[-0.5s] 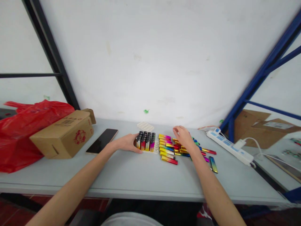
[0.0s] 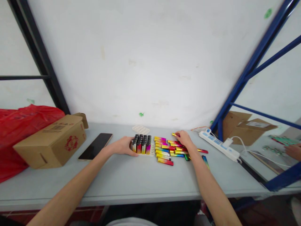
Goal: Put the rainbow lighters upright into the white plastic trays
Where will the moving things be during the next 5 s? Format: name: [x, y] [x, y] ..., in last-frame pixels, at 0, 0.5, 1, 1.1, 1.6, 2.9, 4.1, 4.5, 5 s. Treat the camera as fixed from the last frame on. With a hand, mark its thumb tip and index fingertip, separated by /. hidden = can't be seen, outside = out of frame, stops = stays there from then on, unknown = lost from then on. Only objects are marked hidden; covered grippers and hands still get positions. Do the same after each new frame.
magenta and gold lighter: [176, 134] [165, 131] [164, 131] [165, 132] [164, 136] [152, 141] stops
magenta and gold lighter: hidden hidden hidden hidden hidden hidden [160, 138] [163, 132] [166, 134]
right hand: [176, 135]/[175, 134] [164, 130]/[165, 129] [161, 130]/[158, 132] [161, 129]/[159, 134] [159, 133]/[163, 140] [151, 142]/[154, 145] [163, 140]/[162, 138] [166, 131]/[165, 128] [166, 127]/[165, 130]

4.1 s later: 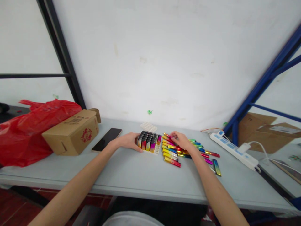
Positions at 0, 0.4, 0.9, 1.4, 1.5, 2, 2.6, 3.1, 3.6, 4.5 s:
magenta and gold lighter: [168, 136] [171, 131] [174, 133] [169, 136] [169, 136] [167, 133] [161, 139] stops
red and gold lighter: hidden hidden hidden hidden hidden hidden hidden hidden [178, 143] [173, 132]
right hand: [171, 139]/[170, 137] [174, 130]/[173, 127] [175, 125]/[173, 128] [162, 132]/[169, 141] [163, 133]/[168, 141] [164, 132]/[164, 137] [158, 139]/[161, 141] [174, 138]/[175, 140] [175, 146]/[175, 145] [171, 126]/[171, 134]

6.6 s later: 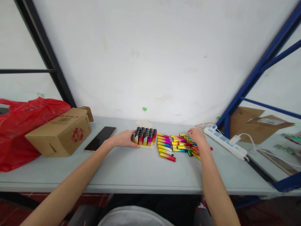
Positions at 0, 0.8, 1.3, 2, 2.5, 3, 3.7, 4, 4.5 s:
blue and gold lighter: [189, 134] [182, 129] [170, 129] [162, 134] [157, 135] [155, 138] stops
green and gold lighter: hidden [186, 135] [186, 135] [186, 135] [186, 135] [186, 135] [184, 133] [184, 133] [173, 126]
right hand: [186, 133]/[186, 133] [186, 131]/[185, 131] [171, 122]/[169, 126] [156, 131]/[160, 139] [154, 136]/[159, 141] [152, 141]/[154, 139] unknown

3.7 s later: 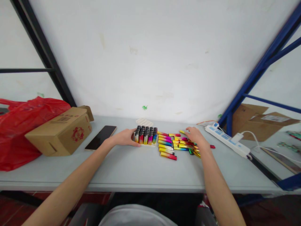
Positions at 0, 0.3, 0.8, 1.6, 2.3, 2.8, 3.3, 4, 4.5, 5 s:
white tray filled with lighters: [145, 137] [145, 137] [145, 137] [145, 137] [145, 137] [145, 137] [145, 137] [142, 138] [146, 125] [157, 125]
white plastic slotted tray: [144, 122] [144, 122] [144, 122] [144, 122] [144, 122] [144, 122] [144, 122] [147, 121] [174, 116] [144, 151]
green and gold lighter: [186, 132] [185, 131] [174, 125] [167, 132] [164, 132] [154, 140] [153, 141] [149, 140] [154, 126] hidden
left hand: [141, 146]/[140, 135] [141, 146]/[140, 134] [141, 146]/[140, 135] [141, 146]/[140, 135] [141, 147]/[140, 135] [141, 147]/[140, 136] [141, 147]/[140, 135] [137, 148]/[138, 133] [142, 134]/[140, 126] [152, 133]/[151, 124]

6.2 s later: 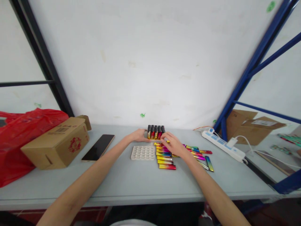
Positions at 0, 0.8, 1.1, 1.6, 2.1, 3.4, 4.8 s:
white plastic slotted tray: [143, 153] [148, 149] [152, 149] [154, 149] [152, 150] stops
red and gold lighter: [162, 141] [175, 132] [172, 128] [160, 136] [159, 137] [147, 141] [146, 141]
left hand: [152, 142]/[150, 133] [138, 156]/[140, 147] [146, 157]/[144, 147] stops
right hand: [162, 141]/[160, 140] [176, 132]/[176, 132] [173, 121]/[173, 125] [154, 133]/[159, 141] [155, 134]/[157, 141] [146, 139]/[150, 143] [170, 129]/[171, 133]

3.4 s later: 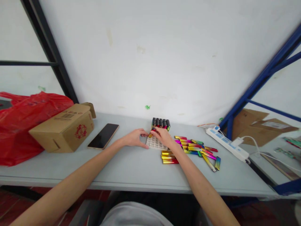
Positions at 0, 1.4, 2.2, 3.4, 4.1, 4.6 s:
red and gold lighter: hidden [176, 127] [165, 134] [158, 135] [152, 136] [150, 136]
right hand: [151, 131]/[154, 135] [175, 124]/[176, 127] [160, 133]/[164, 139] [154, 134]/[160, 139] [149, 138]/[153, 140] [168, 136]/[168, 135]

